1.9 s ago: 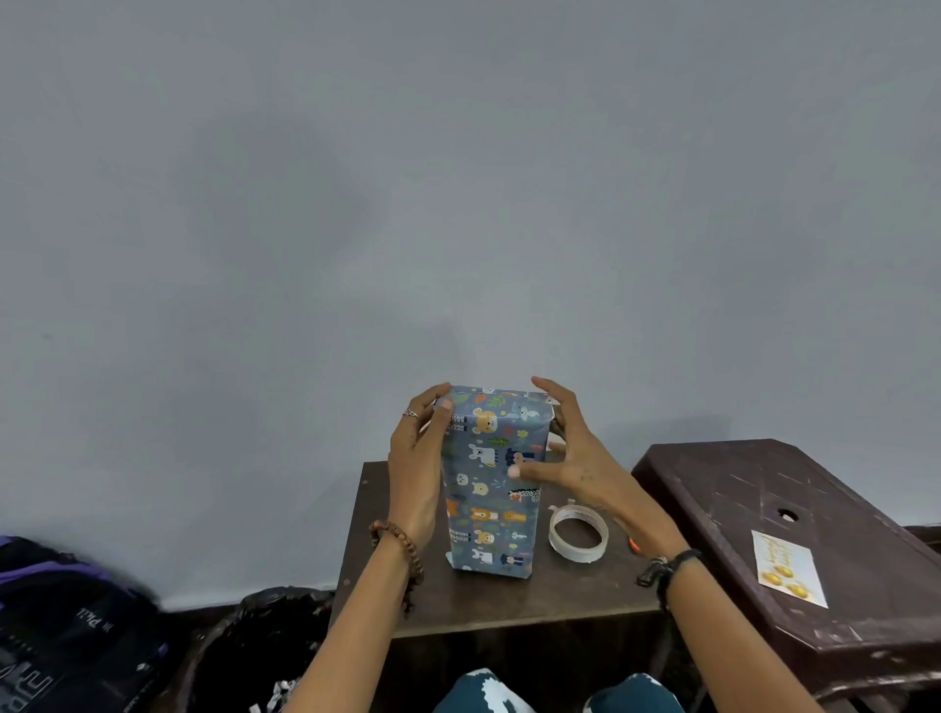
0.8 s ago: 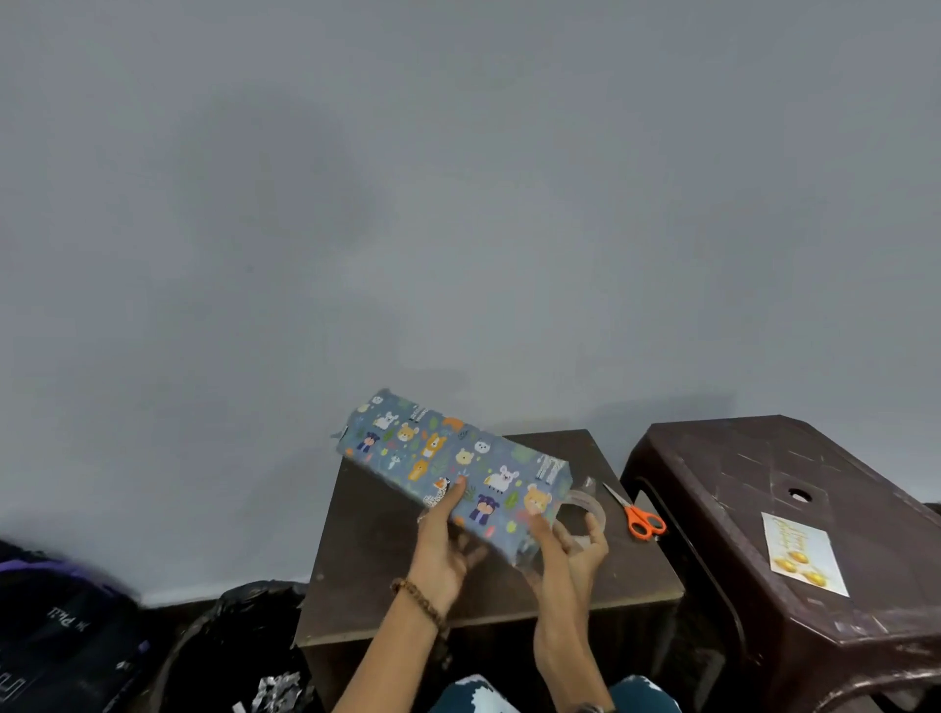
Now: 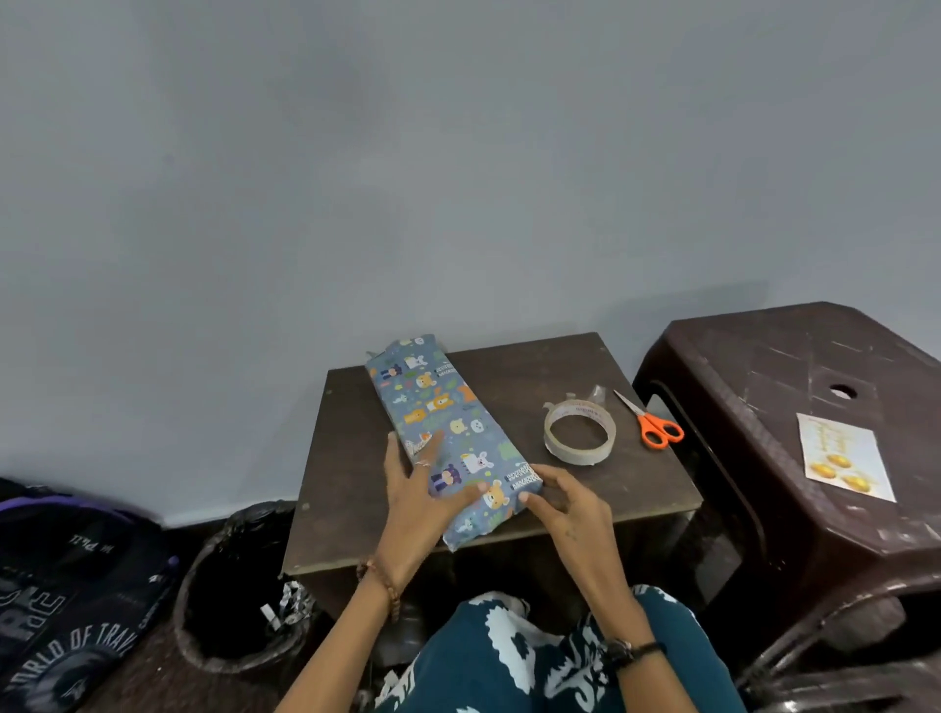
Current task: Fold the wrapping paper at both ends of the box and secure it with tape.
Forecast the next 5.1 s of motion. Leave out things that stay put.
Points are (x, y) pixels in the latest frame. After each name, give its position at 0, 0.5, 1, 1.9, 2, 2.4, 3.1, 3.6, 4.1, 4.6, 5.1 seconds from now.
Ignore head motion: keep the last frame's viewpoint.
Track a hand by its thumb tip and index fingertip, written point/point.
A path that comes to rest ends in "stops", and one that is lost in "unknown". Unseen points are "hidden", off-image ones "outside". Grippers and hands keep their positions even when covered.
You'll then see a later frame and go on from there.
box wrapped in blue animal-print paper: (447, 432) (446, 425) (446, 425) (485, 389) (498, 405) (521, 336) (496, 420) (453, 423) (455, 440) stops
left hand: (482, 479)/(444, 426) (500, 495)/(489, 450) (483, 487)/(469, 450) (433, 424)/(451, 425) (442, 430)/(463, 434) (483, 395)/(464, 326) (487, 445)/(474, 393) (463, 480)/(450, 455) (439, 516)/(447, 473) (429, 542)/(446, 502) (430, 539)/(441, 516)
right hand: (521, 496)/(521, 471) (567, 449)/(564, 418) (593, 463)/(570, 450) (556, 421)/(555, 404) (585, 384)/(574, 371) (556, 388)/(588, 321) (561, 439)/(539, 417) (510, 484)/(512, 446) (524, 473)/(500, 458) (555, 523)/(519, 482) (530, 515)/(517, 485)

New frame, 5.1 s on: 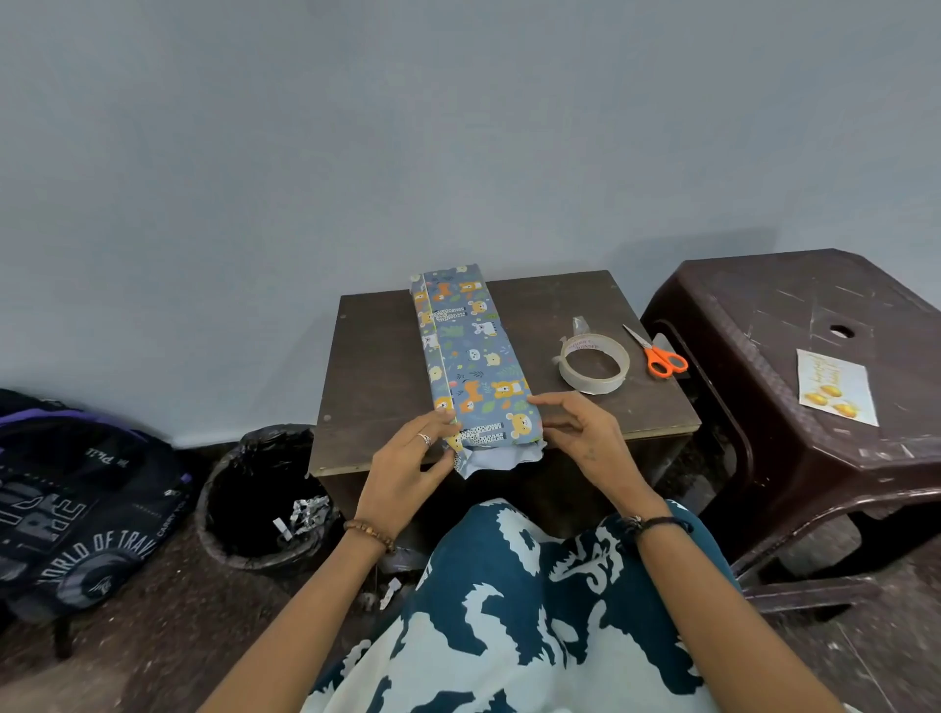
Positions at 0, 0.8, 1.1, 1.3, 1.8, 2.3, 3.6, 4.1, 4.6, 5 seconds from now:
box wrapped in blue animal-print paper: (470, 359) (460, 353) (457, 350) (457, 349) (461, 353) (460, 348) (461, 344) (464, 343) (470, 337) (475, 334)
left hand: (448, 448)/(459, 428) (461, 444)/(462, 419) (460, 447)/(463, 416) (459, 446)/(459, 419) (461, 437)/(465, 429) (467, 438)/(470, 439) (450, 436)/(462, 423) (453, 427)/(441, 425) (447, 415)/(420, 380) (445, 409)/(443, 384)
right hand: (542, 431)/(531, 403) (522, 434)/(508, 412) (493, 432)/(484, 419) (486, 433)/(484, 428) (563, 422)/(534, 397) (548, 413)/(538, 413) (525, 410)/(520, 388) (526, 404)/(517, 386) (514, 409)/(511, 388) (506, 409)/(507, 392)

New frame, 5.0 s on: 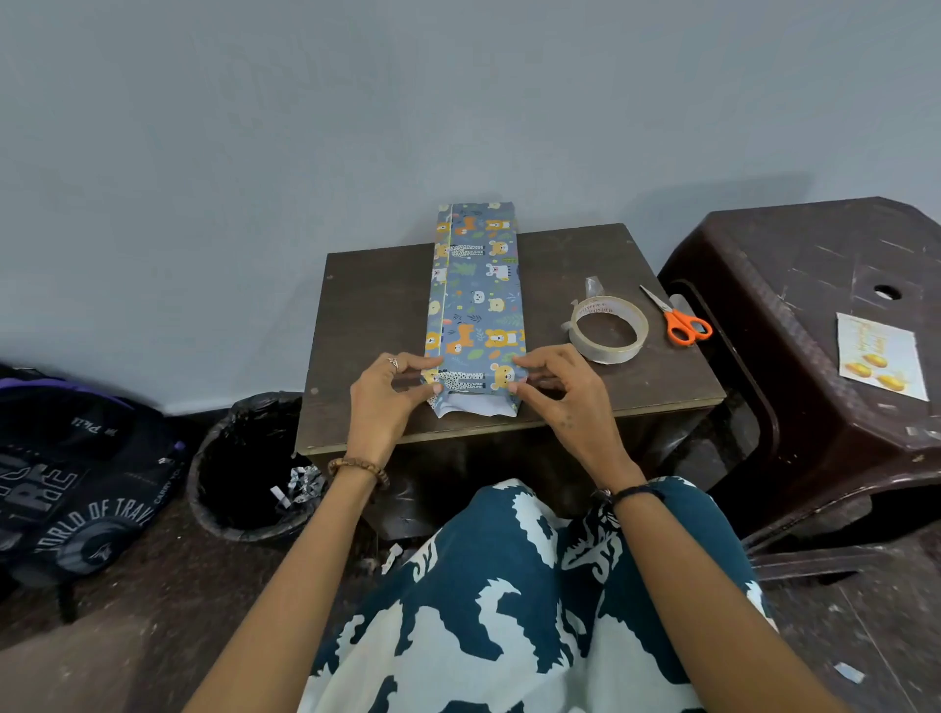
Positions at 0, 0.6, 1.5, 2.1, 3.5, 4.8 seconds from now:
left hand: (442, 383)/(440, 356) (439, 381)/(435, 364) (441, 387)/(454, 383) (443, 389)/(452, 381) (458, 403)/(448, 378) (445, 381)/(444, 375)
right hand: (510, 383)/(512, 365) (513, 381)/(514, 365) (514, 417)/(514, 386) (513, 404)/(518, 399) (509, 380)/(515, 378) (513, 375)/(520, 365)

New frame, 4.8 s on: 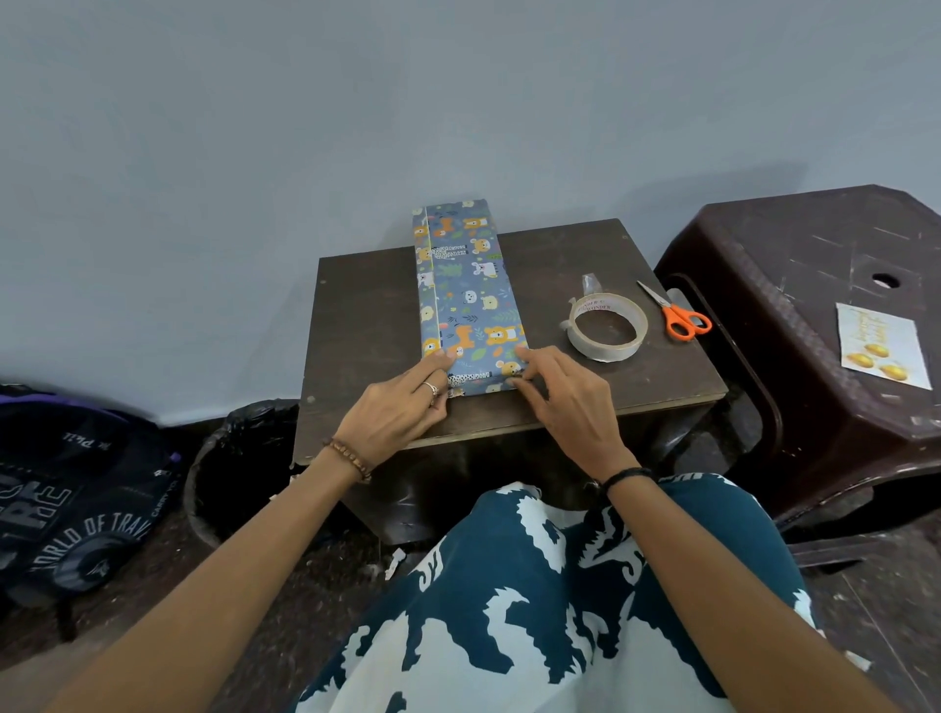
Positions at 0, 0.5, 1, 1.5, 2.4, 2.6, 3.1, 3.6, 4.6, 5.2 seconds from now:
left hand: (445, 385)/(443, 379) (489, 397)/(490, 330) (518, 371)/(515, 315) (526, 359)/(522, 300) stops
right hand: (513, 376)/(520, 366) (516, 375)/(532, 353) (573, 343)/(571, 320) (583, 343)/(581, 330) (594, 350)/(593, 350) (591, 359)/(591, 357) (545, 373)/(546, 371) (535, 368)/(533, 362) (530, 362)/(545, 327) (565, 317)/(567, 303)

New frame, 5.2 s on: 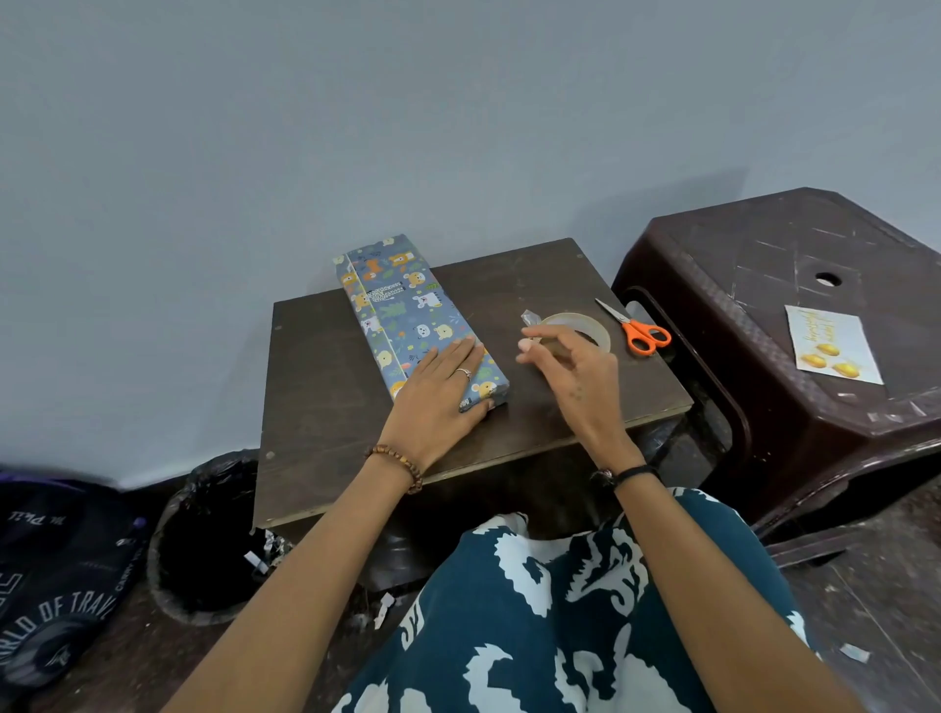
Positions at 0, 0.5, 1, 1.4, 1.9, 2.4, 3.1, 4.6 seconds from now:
box wrapped in blue animal-print paper: (416, 319) (415, 321) (414, 322) (413, 323) (412, 329) (410, 337) (406, 334) (469, 336)
left hand: (492, 389)/(480, 328) (492, 388)/(480, 327) (494, 389)/(480, 327) (492, 390)/(480, 328) (487, 417)/(460, 340) (420, 450)/(403, 403) (404, 444)/(403, 406) (419, 252)/(416, 259)
right hand: (524, 345)/(525, 331) (562, 372)/(555, 351) (547, 363)/(548, 361) (552, 393)/(545, 389) (543, 372)/(549, 379) (432, 443)/(434, 442) (426, 441)/(428, 440) (546, 270)/(533, 275)

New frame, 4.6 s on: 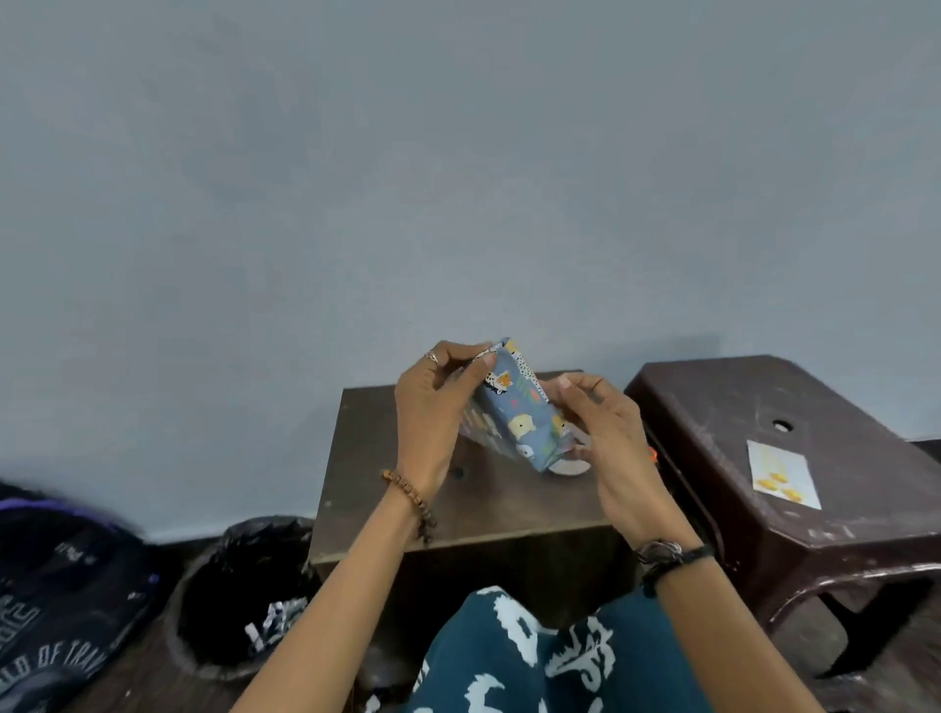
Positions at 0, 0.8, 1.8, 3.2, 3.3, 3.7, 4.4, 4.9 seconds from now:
box wrapped in blue animal-print paper: (512, 410) (516, 413) (514, 416) (499, 421) (502, 409) (532, 382) (466, 469) (452, 462)
left hand: (490, 358)/(490, 362) (494, 342)/(500, 350) (503, 353)/(497, 354) (496, 451)/(503, 453) (498, 449)/(496, 440) (476, 419)/(481, 382) (381, 483)/(330, 500) (369, 473)/(321, 496)
right hand: (560, 378)/(552, 380) (511, 337)/(507, 347) (500, 351)/(520, 292) (544, 436)/(516, 441) (545, 427)/(512, 431) (552, 385)/(562, 366) (535, 463)/(556, 470) (516, 459)/(557, 467)

